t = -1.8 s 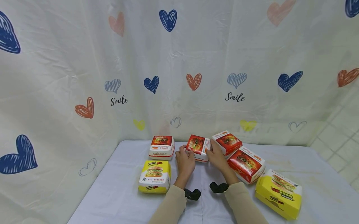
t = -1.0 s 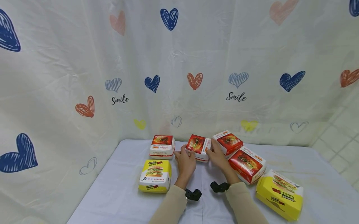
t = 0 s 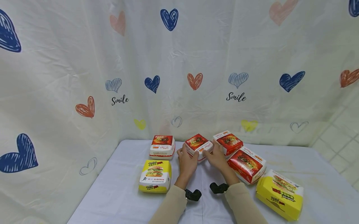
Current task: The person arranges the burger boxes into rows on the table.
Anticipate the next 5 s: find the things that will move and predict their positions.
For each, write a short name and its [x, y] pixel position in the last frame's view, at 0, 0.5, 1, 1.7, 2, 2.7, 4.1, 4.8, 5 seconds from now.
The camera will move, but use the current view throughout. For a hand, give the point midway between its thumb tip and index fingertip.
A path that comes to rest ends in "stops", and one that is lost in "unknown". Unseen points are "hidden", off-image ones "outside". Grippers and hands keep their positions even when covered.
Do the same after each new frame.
left hand: [196, 147] [195, 147] [195, 147] [195, 147] [195, 147] [195, 147] [222, 153] [237, 166] [236, 165]
right hand: [214, 146] [214, 148] [215, 149] [216, 148] [216, 149] [215, 149] [247, 138] [255, 154] [253, 155]

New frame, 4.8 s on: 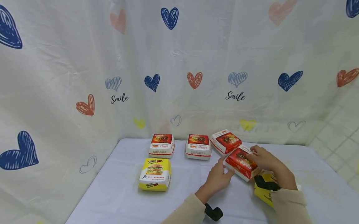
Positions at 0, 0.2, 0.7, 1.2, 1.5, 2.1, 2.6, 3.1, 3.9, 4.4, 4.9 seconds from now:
large red and white burger box: [243, 163] [241, 162] [237, 167] [229, 171] [222, 173] [216, 174] [215, 174] [214, 175] [211, 175] [208, 175] [208, 175]
left hand: [236, 164] [235, 164] [231, 164] [224, 167] [219, 168] [213, 171] [211, 170] [206, 168] [203, 165] [210, 169] [209, 170]
right hand: [253, 153] [251, 153] [245, 158] [235, 161] [228, 163] [222, 165] [223, 166] [225, 166] [223, 165] [222, 167] [220, 169]

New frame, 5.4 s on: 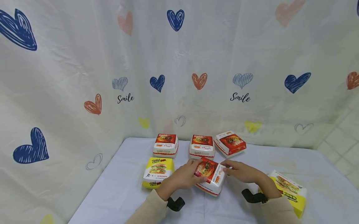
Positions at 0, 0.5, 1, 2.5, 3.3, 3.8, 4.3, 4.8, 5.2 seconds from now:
large red and white burger box: [209, 176] [209, 175] [209, 174] [204, 176] [201, 176] stops
left hand: [211, 171] [208, 170] [204, 167] [202, 166] [200, 165] [200, 165] [200, 164] [211, 159] [240, 172]
right hand: [226, 170] [228, 171] [226, 173] [220, 173] [217, 173] [217, 173] [220, 171] [244, 153] [278, 158]

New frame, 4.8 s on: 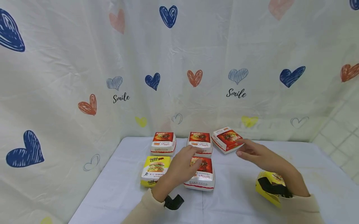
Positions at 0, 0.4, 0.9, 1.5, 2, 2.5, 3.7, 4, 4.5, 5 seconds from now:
yellow and white burger box: [280, 188] [280, 188] [280, 188] [279, 189] [269, 184] [260, 181] [254, 178] stops
left hand: [208, 156] [236, 168] [264, 177] [266, 182] [261, 179] [256, 177] [247, 170] [249, 169] [251, 172] [252, 173]
right hand: [241, 149] [274, 153] [301, 170] [299, 178] [287, 173] [274, 169] [269, 172] [270, 171] [267, 168] [266, 170]

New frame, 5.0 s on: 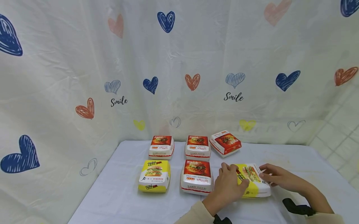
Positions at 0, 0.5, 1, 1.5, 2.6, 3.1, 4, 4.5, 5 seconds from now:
left hand: [250, 176] [250, 176] [249, 174] [247, 172] [244, 175] [243, 173] [247, 174] stops

